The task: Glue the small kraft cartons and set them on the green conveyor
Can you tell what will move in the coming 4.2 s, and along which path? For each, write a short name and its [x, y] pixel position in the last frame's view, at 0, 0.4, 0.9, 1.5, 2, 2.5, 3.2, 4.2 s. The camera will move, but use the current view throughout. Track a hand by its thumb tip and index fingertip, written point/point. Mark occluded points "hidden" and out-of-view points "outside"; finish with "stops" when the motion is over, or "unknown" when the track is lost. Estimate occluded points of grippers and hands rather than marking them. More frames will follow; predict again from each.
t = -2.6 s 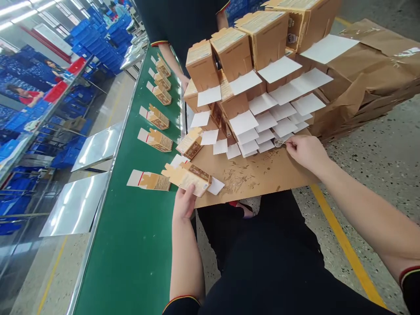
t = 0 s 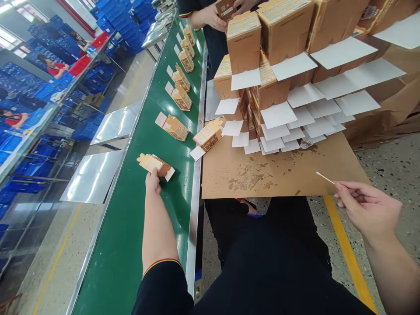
cotton swab: [325, 179] [315, 144] [254, 180] [255, 183] [272, 192] [274, 189] [282, 190] [308, 145]
small kraft carton: [160, 169] [195, 165] [227, 161] [232, 166] [212, 173] [175, 112] stops
small kraft carton: [209, 135] [209, 135] [209, 135] [209, 135] [209, 135] [209, 135] [209, 140] [233, 165]
right hand: [329, 183]/[333, 184] [323, 149]/[319, 154] [262, 181]/[259, 185] [263, 186]/[258, 191] [278, 195]/[275, 199] [282, 193]/[281, 196] [289, 193]/[287, 196] [306, 151]/[308, 158]

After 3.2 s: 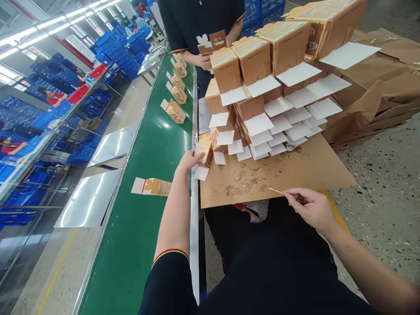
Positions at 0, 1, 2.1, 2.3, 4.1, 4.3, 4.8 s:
cotton swab: [276, 191] [294, 147] [270, 197] [278, 195] hidden [305, 147] [292, 152]
small kraft carton: [204, 151] [227, 171] [236, 180] [171, 195] [168, 166] stops
small kraft carton: hidden hidden hidden [198, 145] [181, 171] [199, 181] [226, 176]
left hand: [204, 154]/[199, 155] [232, 180]/[222, 171] [242, 191]/[226, 178] [190, 192]/[166, 191] [180, 175]/[182, 167] [191, 184]/[193, 173] [230, 184]/[220, 176]
right hand: [282, 193]/[282, 197] [294, 153]/[296, 159] [276, 199]/[275, 204] [282, 197]/[281, 201] unknown

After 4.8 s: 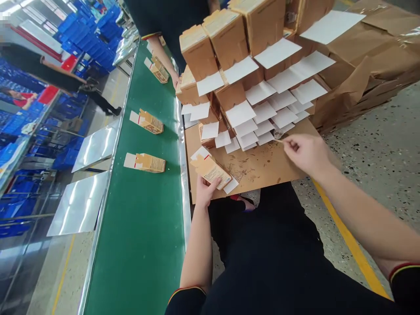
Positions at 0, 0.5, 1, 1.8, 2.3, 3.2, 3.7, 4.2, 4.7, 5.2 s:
cotton swab: [279, 141] [242, 187] [256, 191] [246, 184] [281, 171] [284, 136] [253, 176] [257, 183] [263, 186] [265, 176]
small kraft carton: [213, 171] [214, 173] [220, 182] [145, 189] [145, 129] stops
small kraft carton: hidden [189, 137] [189, 137] [189, 137] [189, 137] [200, 173] [216, 170] [220, 177] [223, 181] [144, 201]
left hand: [219, 178]/[210, 171] [225, 181]/[213, 172] [234, 189]/[216, 177] [169, 185]/[149, 186] [167, 145]/[163, 145] [200, 179]/[196, 168] [225, 177]/[211, 169] [233, 186]/[215, 174] [233, 189]/[218, 178] [155, 201]/[129, 211]
right hand: [279, 147]/[277, 153] [248, 188]/[246, 194] [263, 192]/[263, 198] [250, 184]/[252, 187] [285, 174]/[287, 176] [292, 140]/[291, 146] [261, 174]/[258, 179] [265, 184]/[262, 190] [269, 188]/[268, 193] [272, 178]/[272, 181]

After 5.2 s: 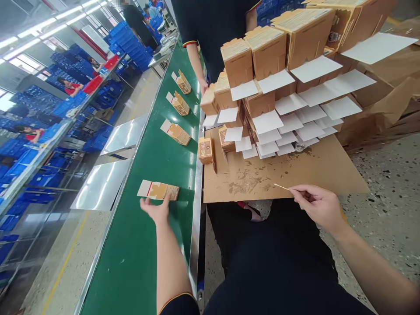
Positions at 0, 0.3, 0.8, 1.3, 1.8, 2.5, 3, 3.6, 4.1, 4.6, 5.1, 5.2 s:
cotton swab: [282, 187] [287, 184] [299, 184] [305, 149] [286, 165] [246, 185] [265, 192] [285, 187] [294, 187] [300, 189] [306, 154] [304, 149]
small kraft carton: [161, 191] [180, 116] stops
small kraft carton: [205, 151] [205, 151] [204, 154] [209, 160] [220, 168] [223, 169] [231, 174] [199, 121] stops
small kraft carton: hidden [209, 125] [209, 125] [209, 125] [209, 125] [209, 125] [209, 125] [209, 125] [195, 128] [206, 127] [215, 154] [220, 162]
left hand: [168, 194]/[144, 198] [196, 170]/[182, 162] [206, 177]/[212, 164] [204, 163]/[203, 159] [222, 177]/[211, 167] [229, 180]/[215, 170] [236, 187]/[225, 176] [166, 193]/[143, 196] [201, 149]/[188, 136] [203, 140]/[199, 130] [205, 167]/[198, 159] [210, 176]/[203, 167]
right hand: [290, 190]/[289, 194] [292, 187]/[292, 190] [306, 187]/[303, 190] [313, 155]/[310, 159] [291, 170]/[286, 171] [252, 187]/[248, 193] [273, 194]/[271, 200] [292, 190]/[289, 192] [303, 191]/[299, 193] [311, 193]/[304, 195] [312, 158]/[310, 165] [308, 153]/[309, 161]

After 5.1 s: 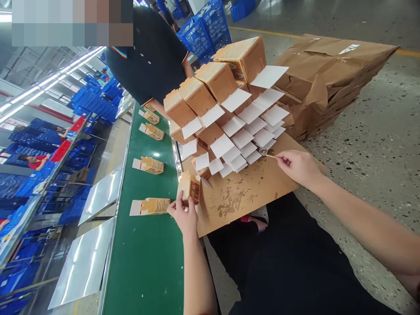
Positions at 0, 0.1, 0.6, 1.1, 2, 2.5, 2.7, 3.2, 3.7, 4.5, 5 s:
cotton swab: [270, 156] [268, 151] [271, 157] [229, 210] [249, 221] [261, 207] [271, 200] [278, 196] [268, 149] [231, 205] [248, 210]
small kraft carton: [188, 188] [195, 194] [199, 201] [192, 204] [203, 207] [152, 238] [152, 171] stops
small kraft carton: hidden hidden [182, 167] [182, 167] [182, 167] [182, 167] [182, 167] [183, 168] [181, 215] [198, 201] [209, 203]
left hand: [190, 198]/[182, 192] [199, 205]/[189, 199] [197, 204]/[199, 200] [207, 205]/[197, 201] [223, 210]/[210, 204] [171, 232]/[152, 240] [160, 232]/[142, 239] [180, 170]/[180, 172] [186, 216]/[180, 205] [212, 203]/[199, 198] [227, 207]/[213, 201]
right hand: [276, 158]/[278, 164] [272, 154]/[276, 160] [275, 159]/[277, 162] [234, 209]/[233, 215] [258, 218]/[258, 226] [267, 207]/[269, 211] [278, 202]/[277, 205] [286, 197]/[285, 199] [271, 151]/[276, 158] [234, 206]/[236, 214] [254, 208]/[255, 216]

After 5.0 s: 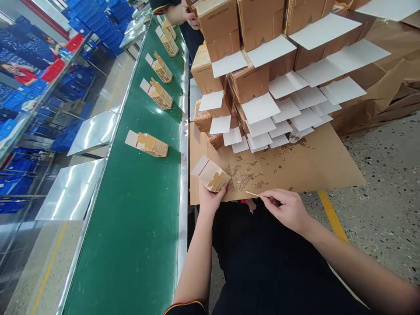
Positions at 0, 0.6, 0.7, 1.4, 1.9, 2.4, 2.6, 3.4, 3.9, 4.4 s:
cotton swab: [253, 194] [257, 192] [250, 195] [286, 186] [298, 185] [305, 138] [296, 137] [239, 191] [262, 191] [277, 190]
small kraft carton: [213, 175] [145, 193] [145, 189] [161, 145] stops
small kraft carton: hidden hidden hidden hidden [173, 135] [195, 182] [195, 180] [208, 173] [221, 180] [150, 198]
left hand: [228, 184]/[214, 174] [167, 188]/[147, 189] [167, 185]/[148, 185] unknown
right hand: [261, 195]/[258, 203] [264, 194]/[262, 199] [257, 196]/[258, 201] [297, 189]/[293, 191] [309, 189]/[304, 190] [313, 142]/[310, 148] [299, 136]/[306, 146] [243, 193]/[243, 201] [270, 193]/[268, 200] [285, 192]/[283, 196]

